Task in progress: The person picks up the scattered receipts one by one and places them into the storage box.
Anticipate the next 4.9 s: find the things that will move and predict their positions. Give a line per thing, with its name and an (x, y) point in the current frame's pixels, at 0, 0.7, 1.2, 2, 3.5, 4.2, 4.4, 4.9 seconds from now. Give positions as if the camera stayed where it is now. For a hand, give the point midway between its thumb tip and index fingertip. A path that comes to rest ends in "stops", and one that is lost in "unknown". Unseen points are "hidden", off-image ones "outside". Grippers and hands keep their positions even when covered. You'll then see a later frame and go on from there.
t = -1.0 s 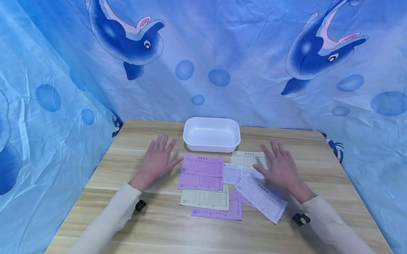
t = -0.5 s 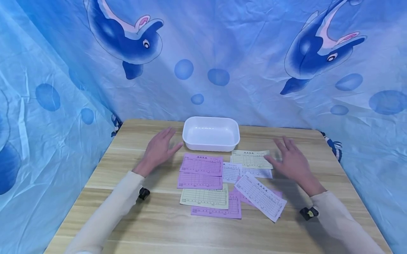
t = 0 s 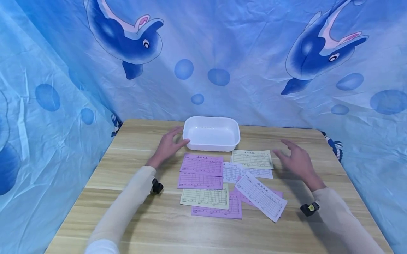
yellow receipt: (252, 159) (252, 159) (252, 160) (257, 157) (253, 134) (228, 125) (222, 123) (212, 124)
right hand: (277, 146) (270, 151) (266, 155) (272, 155) (270, 130) (244, 122) (237, 120) (225, 121)

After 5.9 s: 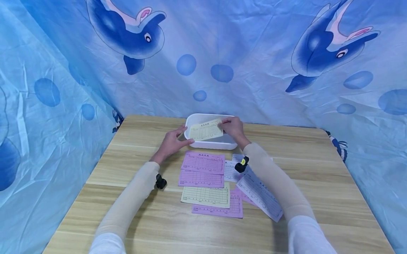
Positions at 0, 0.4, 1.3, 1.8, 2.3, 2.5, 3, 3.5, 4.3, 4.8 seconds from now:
yellow receipt: (206, 130) (212, 138) stops
white receipt: (238, 157) (238, 157) (238, 157) (238, 157) (238, 157) (238, 157) (258, 166) (257, 162) (261, 162) (268, 160)
right hand: (216, 124) (217, 125) (246, 123) (261, 140) (271, 155) (271, 158) (269, 160) (268, 163) (274, 157) (282, 152)

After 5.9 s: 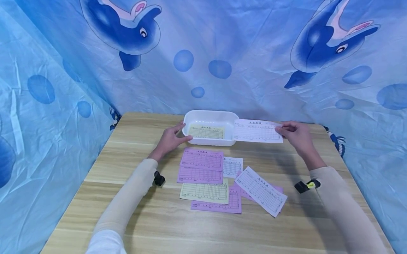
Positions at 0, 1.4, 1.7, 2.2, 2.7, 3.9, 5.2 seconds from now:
white receipt: (258, 131) (215, 120) (210, 122) (206, 125) (205, 128) (202, 133) (202, 133)
right hand: (276, 127) (229, 113) (223, 116) (217, 119) (215, 120) (245, 125) (282, 181)

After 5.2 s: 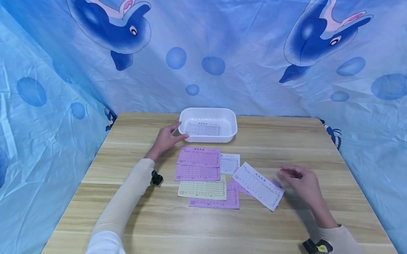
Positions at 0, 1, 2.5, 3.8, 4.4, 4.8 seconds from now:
white receipt: (258, 186) (257, 187) (254, 155) (219, 120) (208, 117) (203, 123)
right hand: (279, 172) (275, 189) (277, 154) (236, 113) (223, 109) (217, 114)

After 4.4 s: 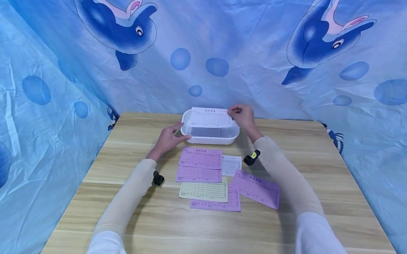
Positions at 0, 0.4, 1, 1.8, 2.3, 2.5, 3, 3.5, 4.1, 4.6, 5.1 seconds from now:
white receipt: (211, 118) (206, 124) (204, 127) stops
right hand: (225, 110) (220, 116) (216, 118) (225, 111) (242, 120) (247, 130) (262, 153) (271, 170) (274, 182) stops

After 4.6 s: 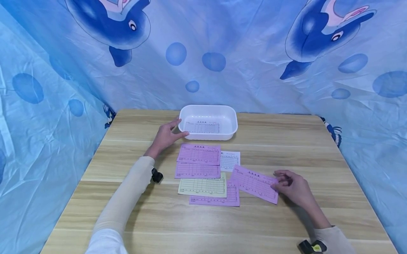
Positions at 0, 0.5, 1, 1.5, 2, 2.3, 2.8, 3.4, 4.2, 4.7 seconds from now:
pink receipt: (254, 184) (255, 182) (257, 176) (260, 166) (257, 153) (251, 146) (241, 130) (229, 113) (211, 113) (204, 120)
right hand: (272, 181) (273, 181) (276, 175) (279, 165) (277, 152) (270, 143) (259, 127) (245, 109) (225, 108) (215, 114)

